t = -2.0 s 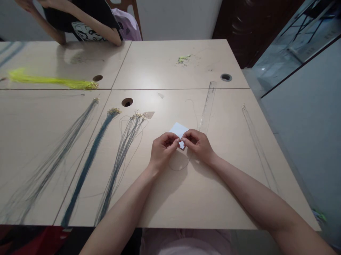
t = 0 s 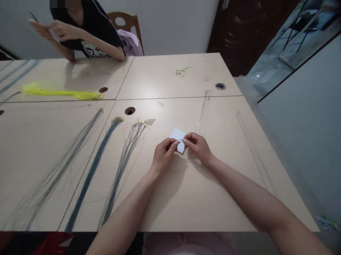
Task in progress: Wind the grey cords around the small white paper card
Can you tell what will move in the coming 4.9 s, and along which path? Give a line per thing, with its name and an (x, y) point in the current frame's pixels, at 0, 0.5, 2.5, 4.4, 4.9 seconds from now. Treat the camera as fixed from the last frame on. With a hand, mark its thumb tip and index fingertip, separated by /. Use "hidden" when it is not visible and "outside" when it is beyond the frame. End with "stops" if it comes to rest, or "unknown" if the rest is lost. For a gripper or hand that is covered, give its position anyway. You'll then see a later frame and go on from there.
single thin grey cord with gold clasp: (181, 141) (185, 139) (29, 192) hidden hidden
left hand: (178, 143)/(179, 145) (180, 145)/(179, 148) outside outside (118, 136)/(119, 135)
right hand: (184, 141)/(185, 143) (191, 134)/(191, 136) (86, 117)/(86, 119) (156, 118)/(154, 118) (182, 155)/(176, 153)

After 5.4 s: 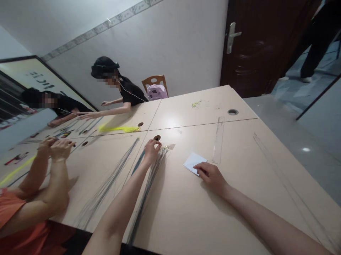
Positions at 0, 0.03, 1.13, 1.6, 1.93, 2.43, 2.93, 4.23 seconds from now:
right hand: (200, 171)/(194, 170) (200, 171)/(194, 170) (196, 165)/(190, 162) (196, 166)/(190, 163) (196, 166)/(190, 163) (198, 169)/(193, 168) (198, 169)/(192, 167) (169, 145)/(168, 146)

